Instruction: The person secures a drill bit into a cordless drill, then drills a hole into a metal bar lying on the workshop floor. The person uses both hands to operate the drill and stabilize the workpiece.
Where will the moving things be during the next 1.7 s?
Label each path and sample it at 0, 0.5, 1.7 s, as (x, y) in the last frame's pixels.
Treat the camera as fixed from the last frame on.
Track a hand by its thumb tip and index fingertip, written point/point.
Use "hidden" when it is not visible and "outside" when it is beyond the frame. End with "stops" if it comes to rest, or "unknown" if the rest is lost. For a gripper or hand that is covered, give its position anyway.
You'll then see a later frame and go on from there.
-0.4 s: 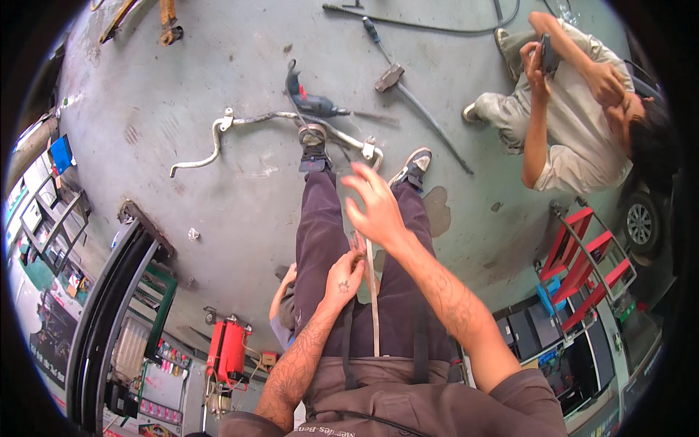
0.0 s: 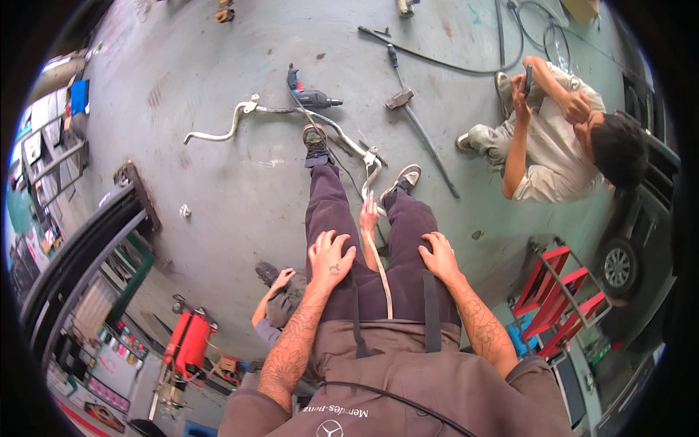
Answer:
left hand: (352, 250)/(345, 238) (351, 261)/(339, 250) (251, 234)/(251, 230)
right hand: (420, 250)/(424, 238) (431, 260)/(444, 240) (304, 166)/(320, 158)

